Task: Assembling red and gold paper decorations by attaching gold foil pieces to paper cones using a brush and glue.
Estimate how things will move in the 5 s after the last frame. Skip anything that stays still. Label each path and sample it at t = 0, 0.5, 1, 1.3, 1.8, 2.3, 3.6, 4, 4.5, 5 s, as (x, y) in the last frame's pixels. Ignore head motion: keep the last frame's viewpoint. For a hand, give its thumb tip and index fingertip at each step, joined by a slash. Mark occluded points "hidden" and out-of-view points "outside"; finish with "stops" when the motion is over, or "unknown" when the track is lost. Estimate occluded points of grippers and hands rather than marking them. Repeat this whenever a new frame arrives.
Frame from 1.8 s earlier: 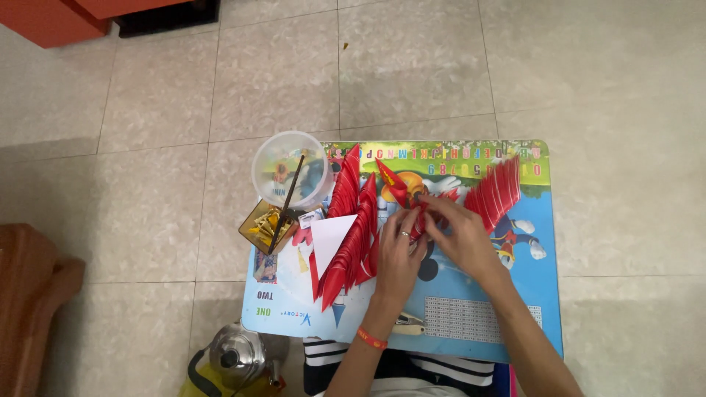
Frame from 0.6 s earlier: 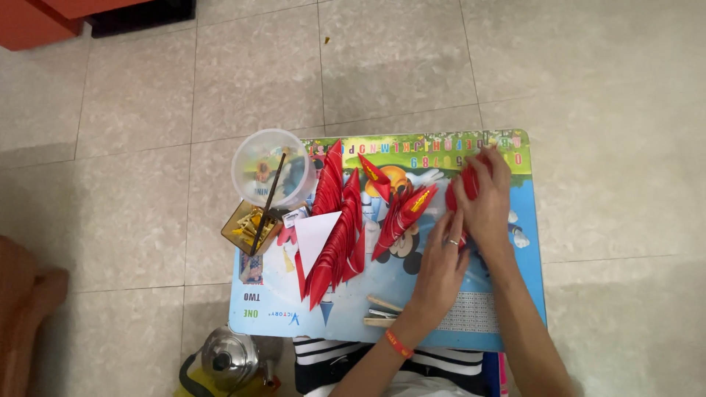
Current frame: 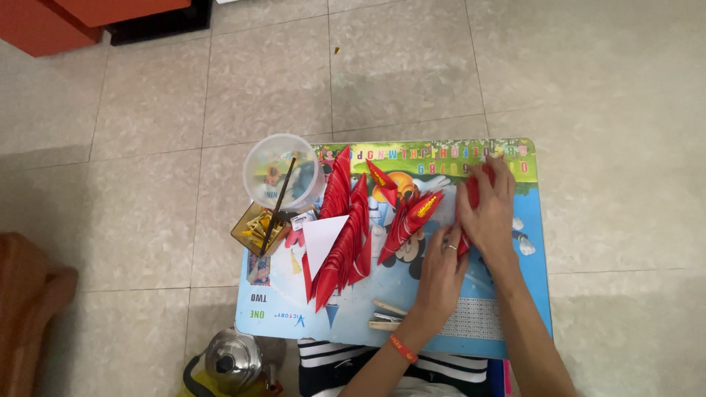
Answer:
stack of plain red paper cones: (472, 198) (472, 201) (466, 207) (467, 201) (462, 198) (462, 201) (414, 209) stops
red paper cone: hidden hidden hidden hidden hidden hidden (349, 285) (312, 289) (315, 282) (323, 283)
left hand: (466, 257)/(458, 221) (463, 263)/(459, 227) (454, 271)/(452, 243) (460, 259)/(452, 221) (460, 252)/(441, 203) (453, 256)/(446, 229) (343, 294)/(350, 290) (302, 293)/(314, 300) (306, 289)/(320, 288) (313, 287)/(329, 290)
right hand: (461, 187)/(472, 167) (466, 182)/(479, 165) (465, 187)/(475, 167) (459, 191)/(469, 170) (449, 192)/(464, 170) (450, 190)/(467, 168) (373, 193)/(365, 178) (275, 185)/(278, 180) (277, 176)/(309, 178) (278, 182)/(308, 180)

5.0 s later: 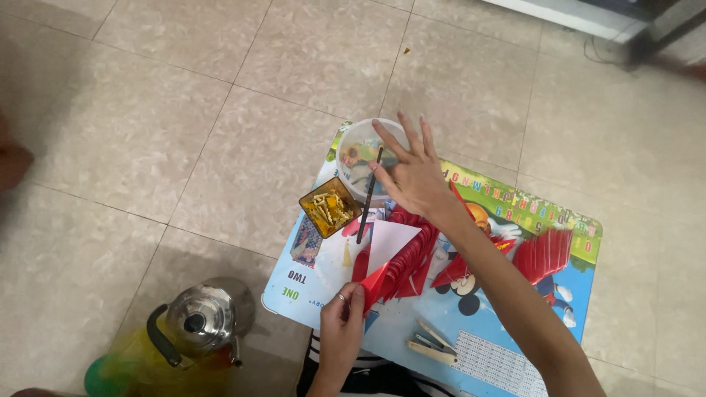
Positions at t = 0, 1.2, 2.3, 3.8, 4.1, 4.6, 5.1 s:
red paper cone: (370, 287) (410, 241) (488, 239) (500, 263) (499, 266) (444, 242) (404, 206)
left hand: (360, 288)/(371, 296) (393, 240)/(397, 256) (479, 227)/(478, 216) (492, 250)/(489, 241) (491, 253)/(485, 244) (428, 231)/(427, 220) (376, 205)/(377, 184)
right hand: (373, 168)/(391, 177) (509, 169)/(453, 162) (550, 300)/(499, 236) (565, 331)/(510, 258) (590, 330)/(531, 262) (567, 279)/(547, 236) (497, 246)/(493, 223)

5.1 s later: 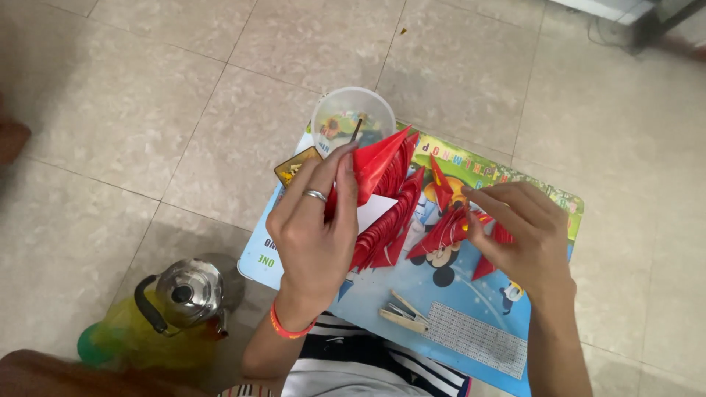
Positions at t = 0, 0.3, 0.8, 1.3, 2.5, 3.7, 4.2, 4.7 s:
red paper cone: (373, 164) (360, 168) (274, 214) (247, 250) (254, 249) (258, 242) hidden hidden
gold foil piece: hidden hidden hidden hidden hidden hidden (361, 149) (471, 191)
left hand: (345, 162)/(347, 142) (337, 164)/(341, 147) (257, 215)/(261, 209) (234, 254)/(235, 249) (242, 250)/(245, 246) (242, 244)/(248, 244) unknown
right hand: (474, 214)/(470, 189) (440, 212)/(437, 182) (328, 166)/(316, 139) (308, 176)/(282, 135) (290, 172)/(288, 162) (307, 168)/(275, 130) (349, 161)/(352, 112) (456, 209)/(475, 173)

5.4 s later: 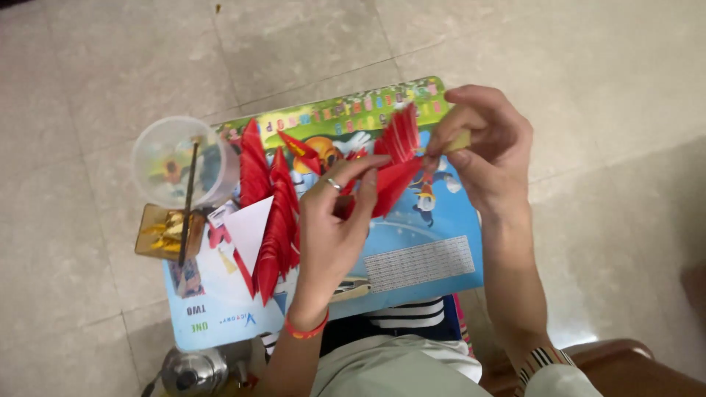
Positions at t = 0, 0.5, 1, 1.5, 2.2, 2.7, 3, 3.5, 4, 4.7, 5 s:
red paper cone: (390, 184) (375, 184) (373, 209) (363, 216) hidden hidden hidden hidden (364, 200) (355, 217) (357, 222)
gold foil piece: (458, 140) (429, 147) (411, 197) hidden hidden (380, 187) (386, 180) (373, 193) (387, 214) (359, 217) (358, 220)
left hand: (372, 176)/(381, 157) (366, 182)/(363, 159) (387, 202)/(381, 177) (379, 208)/(372, 193) (370, 202)/(364, 180) (373, 204)/(367, 183) (372, 203)/(365, 184) (367, 205)/(359, 181) (355, 205)/(345, 177) (369, 223)/(353, 190) (377, 227)/(355, 185)
right hand: (445, 155)/(449, 98) (426, 155)/(453, 90) (406, 188)/(426, 98) (386, 205)/(390, 124) (372, 187)/(390, 130) (385, 193)/(393, 132) (386, 195)/(395, 133) (384, 193)/(388, 137) (408, 215)/(389, 143) (381, 221)/(363, 150) (382, 219)/(366, 147)

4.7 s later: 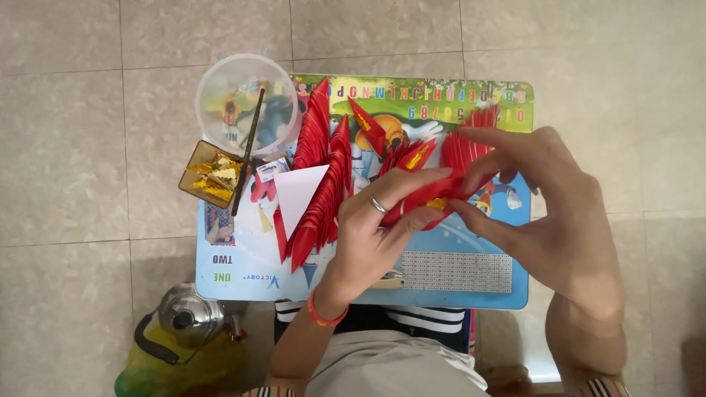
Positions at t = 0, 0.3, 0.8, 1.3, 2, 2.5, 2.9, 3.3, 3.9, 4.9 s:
red paper cone: (430, 202) (432, 208) (435, 207) (435, 206) (434, 201) (425, 185) (429, 171) (422, 160) (410, 162) (408, 167)
gold foil piece: (437, 204) (433, 207) (450, 199) (448, 196) (445, 192) (440, 175) (437, 163) (433, 153) (418, 157) (414, 163)
stack of red cones with gold foil: (405, 160) (405, 160) (405, 160) (405, 160) (405, 160) (405, 160) (408, 160) (397, 174) (397, 174) (389, 178)
left hand: (441, 212)/(437, 173) (448, 218)/(443, 168) (438, 211)/(445, 165) (436, 209)/(444, 169) (433, 198)/(442, 176) (428, 186)/(428, 163) (406, 178)/(406, 151) (399, 195)/(384, 160) (398, 196)/(387, 161) (463, 223)/(462, 181)
right hand: (456, 213)/(467, 132) (457, 211)/(473, 129) (463, 207)/(473, 127) (466, 197)/(474, 125) (468, 192)/(470, 128) (470, 174)/(471, 136) (460, 155)/(465, 119) (454, 144)/(456, 114) (426, 162)/(430, 131) (486, 146)/(497, 121)

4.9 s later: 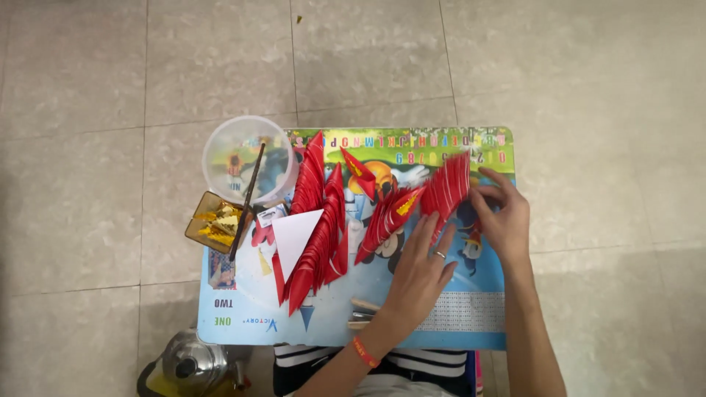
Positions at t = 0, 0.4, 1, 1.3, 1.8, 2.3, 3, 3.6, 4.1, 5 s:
red paper cone: hidden hidden (493, 201) (428, 221) (367, 240) (359, 212) (309, 235) (248, 266) (245, 262) (276, 245)
thin dark glue brush: (247, 201) (247, 201) (247, 201) (247, 201) (247, 201) (247, 201) (247, 201) (247, 201) (260, 186) (209, 212)
left hand: (454, 264)/(450, 225) (445, 260)/(444, 231) (458, 259)/(449, 225) (414, 260)/(401, 226) (361, 267)/(354, 244) (339, 239)/(331, 216) (296, 260)/(286, 240) (232, 288)/(225, 275) (228, 286)/(221, 273) (242, 264)/(248, 249)
right hand: (472, 192)/(481, 169) (480, 199)/(491, 175) (490, 214)/(509, 183) (427, 238)/(438, 201) (377, 262)/(376, 214) (399, 227)/(398, 198) (345, 226)/(329, 214) (254, 149)/(285, 155) (253, 153)/(283, 158) (274, 280)/(246, 229)

